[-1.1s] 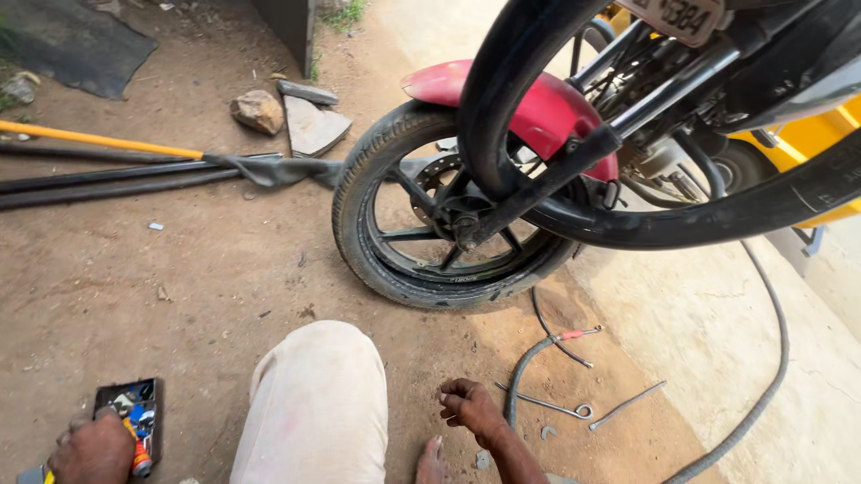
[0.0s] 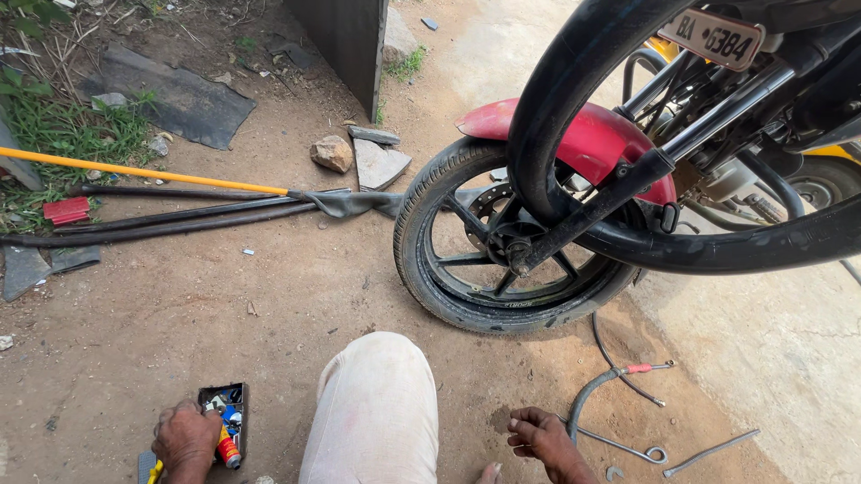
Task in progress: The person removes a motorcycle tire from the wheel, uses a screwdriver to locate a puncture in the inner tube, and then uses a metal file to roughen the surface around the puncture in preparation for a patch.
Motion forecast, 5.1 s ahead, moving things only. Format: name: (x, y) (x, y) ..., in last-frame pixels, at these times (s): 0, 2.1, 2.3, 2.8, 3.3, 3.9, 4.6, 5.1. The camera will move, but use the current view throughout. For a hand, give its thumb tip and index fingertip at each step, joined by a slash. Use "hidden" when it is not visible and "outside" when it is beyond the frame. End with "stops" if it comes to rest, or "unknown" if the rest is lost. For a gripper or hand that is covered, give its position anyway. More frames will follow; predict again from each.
black rubber inner tube: (558, 208) hidden (827, 163) (517, 379) (395, 416) (374, 394) (373, 391) (384, 354)
green-handled screwdriver: hidden outside outside outside (553, 420) (492, 410) stops
right hand: (514, 421)/(512, 420) outside outside outside (553, 425)/(539, 412) (493, 406)/(484, 406) (491, 412)/(484, 405) (481, 413)/(478, 396)

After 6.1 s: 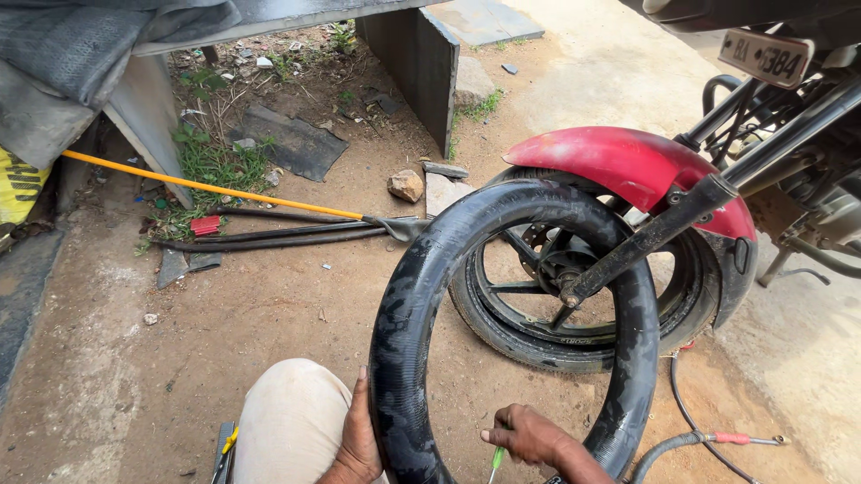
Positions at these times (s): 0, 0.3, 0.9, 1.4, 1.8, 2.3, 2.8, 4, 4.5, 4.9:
black rubber inner tube: (401, 350) (400, 350) (400, 348) (399, 350) (381, 359) (374, 389) (373, 397) (384, 390) (396, 354) (408, 333)
green-handled screwdriver: (498, 457) (498, 443) (499, 445) (497, 456) (495, 469) (496, 451) (498, 452) (508, 443) (500, 447) (500, 443)
left hand: (362, 370)/(402, 368) (361, 367)/(402, 369) (360, 368)/(402, 369) (359, 370)/(401, 371) (343, 388)/(383, 377) (338, 385)/(383, 381) (338, 385)/(384, 379) (349, 383)/(391, 382) (357, 380)/(394, 378) (418, 427)/(395, 395)
right hand: (487, 439)/(499, 442) (490, 442)/(490, 439) (491, 446)/(497, 444) (493, 443)/(503, 444) (483, 450)/(497, 442) (485, 452)/(489, 425) (497, 450)/(493, 419) (498, 473)/(501, 459) (489, 476)/(490, 468) (485, 468)/(485, 461)

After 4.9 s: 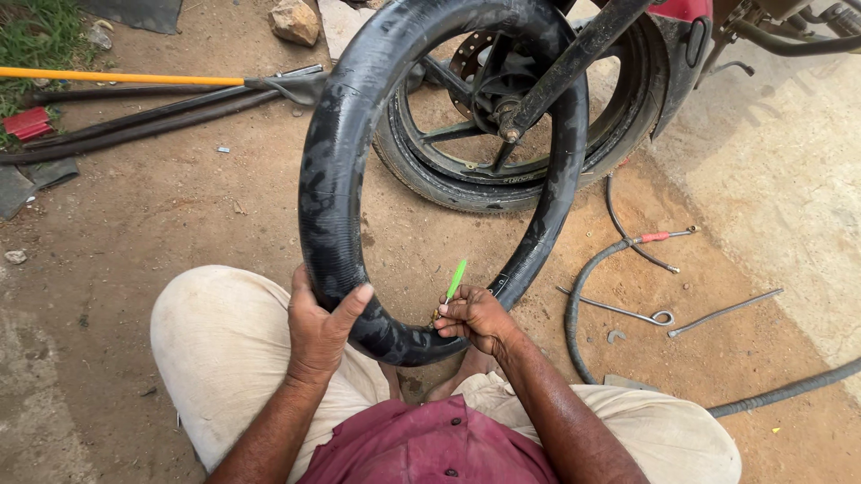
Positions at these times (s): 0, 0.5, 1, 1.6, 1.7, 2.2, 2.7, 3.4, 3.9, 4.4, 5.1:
black rubber inner tube: (331, 195) (343, 200) (333, 161) (512, 173) (522, 168) (391, 226) (404, 222) (435, 245) (442, 225) (408, 217) (453, 222)
green-handled screwdriver: (455, 282) (453, 283) (447, 288) (456, 355) (457, 343) (461, 289) (505, 273) (543, 223) (485, 256) (572, 240) (501, 210)
left hand: (365, 289)/(335, 263) (379, 294)/(347, 270) (347, 292)/(343, 280) (498, 369)/(490, 341) (512, 375)/(501, 340) (401, 225)/(402, 229) (416, 239)/(390, 240) (436, 307)/(417, 282) (456, 267)/(449, 247) (404, 248)/(387, 243) (447, 312)/(429, 275)
right hand: (443, 306)/(442, 301) (439, 304)/(440, 300) (430, 309)/(432, 304) (427, 305)/(414, 293) (433, 305)/(420, 290) (445, 312)/(440, 306) (485, 291)/(482, 283) (517, 247)/(517, 240) (467, 267)/(464, 265) (539, 263)/(538, 253) (476, 230)/(474, 217)

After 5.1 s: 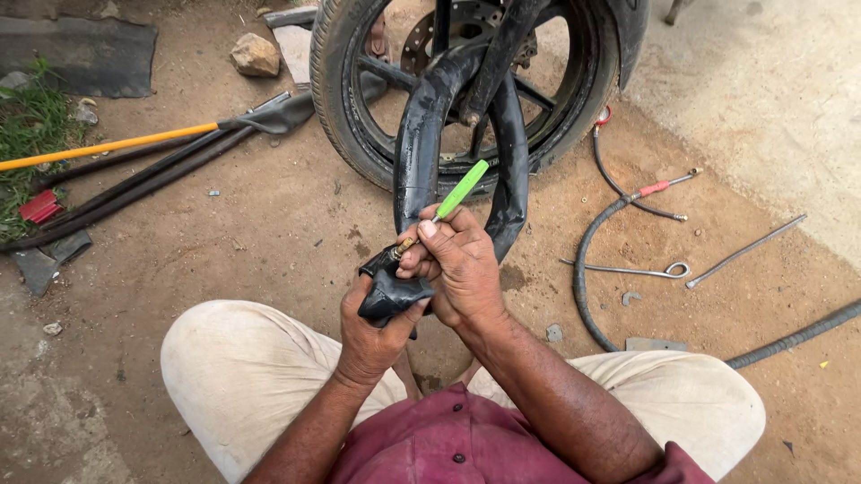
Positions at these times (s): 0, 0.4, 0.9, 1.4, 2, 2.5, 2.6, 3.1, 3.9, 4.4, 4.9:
black rubber inner tube: (414, 215) (460, 211) (487, 160) (492, 165) (484, 165) (473, 174) (475, 165) (463, 173) stops
green-handled screwdriver: (457, 194) (465, 108) (537, 159) (699, 152) (593, 114) (525, 160) (524, 161) (582, 150) (539, 114) (535, 115) (532, 120)
left hand: (427, 304)/(405, 271) (453, 280)/(457, 246) (484, 171)/(469, 149) (474, 145)/(482, 149) (464, 136)/(475, 143) (479, 163)/(486, 176) (490, 172)/(489, 181) (456, 148)/(464, 153) (451, 147)/(465, 147) (451, 151)/(465, 151) (453, 154)/(466, 153)
right hand: (435, 219)/(434, 206) (455, 146)/(452, 134) (514, 187)/(516, 177) (629, 143)/(670, 105) (557, 136)/(560, 128) (499, 183)/(501, 177) (499, 185)/(501, 180) (548, 166)/(543, 161) (509, 122)/(523, 111) (505, 124)/(518, 114) (524, 121)/(519, 122)

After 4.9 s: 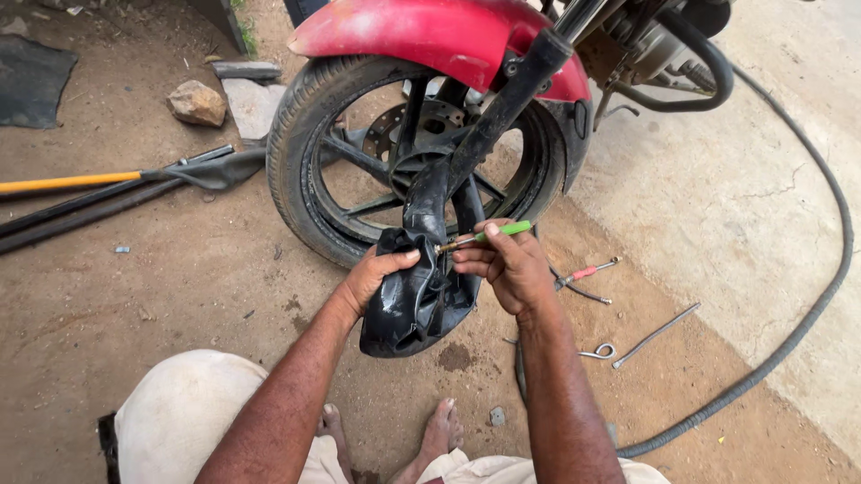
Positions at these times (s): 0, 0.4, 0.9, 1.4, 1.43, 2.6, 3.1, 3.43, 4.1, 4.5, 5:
black rubber inner tube: (417, 269) (417, 272) (414, 271) (414, 274) (414, 274) (410, 262) (405, 266) (400, 272) (406, 276) stops
green-handled screwdriver: (495, 233) (493, 241) (495, 259) (494, 270) (494, 269) (478, 271) (479, 271) (474, 269) (486, 274) (492, 285) (486, 289)
left hand: (415, 255)/(427, 251) (419, 257)/(430, 249) (417, 271)/(429, 258) (416, 275)/(424, 258) (415, 276)/(423, 258) (408, 277)/(419, 261) (402, 275)/(415, 259) (395, 277)/(406, 261) (397, 279)/(408, 268) (403, 287)/(413, 271) (405, 290)/(415, 274)
right hand: (488, 234)/(482, 231) (492, 233)/(502, 234) (504, 256)/(505, 263) (498, 271)/(499, 269) (498, 268)/(499, 271) (491, 270)/(491, 273) (486, 257)/(511, 213) (486, 307)/(683, 227) (507, 289)/(509, 265) (498, 284)/(499, 274) (486, 294)/(485, 289)

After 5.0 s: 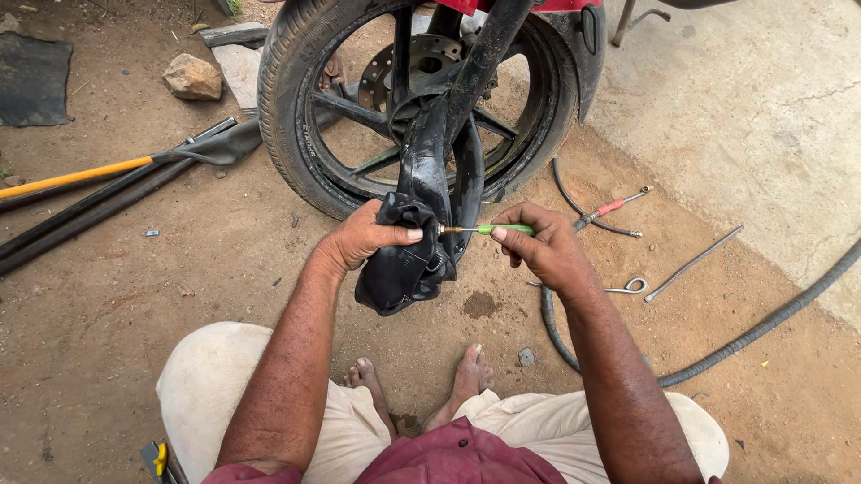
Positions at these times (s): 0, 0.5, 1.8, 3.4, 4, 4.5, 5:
black rubber inner tube: (420, 222) (431, 222) (470, 230) (413, 318) (324, 328) (291, 241) (661, 222)
green-handled screwdriver: (496, 230) (502, 232) (565, 231) (154, 409) hidden hidden hidden
left hand: (415, 240)/(425, 222) (435, 240)/(443, 220) (533, 327)/(527, 317) (345, 363)/(442, 361) (242, 377)/(252, 347) (189, 292)/(196, 223) (438, 111)/(411, 89)
right hand: (498, 235)/(498, 230) (532, 221)/(530, 225) (547, 255)/(559, 216) (412, 379)/(429, 321) (495, 201)/(489, 184) (479, 155)/(483, 151) outside/(857, 355)

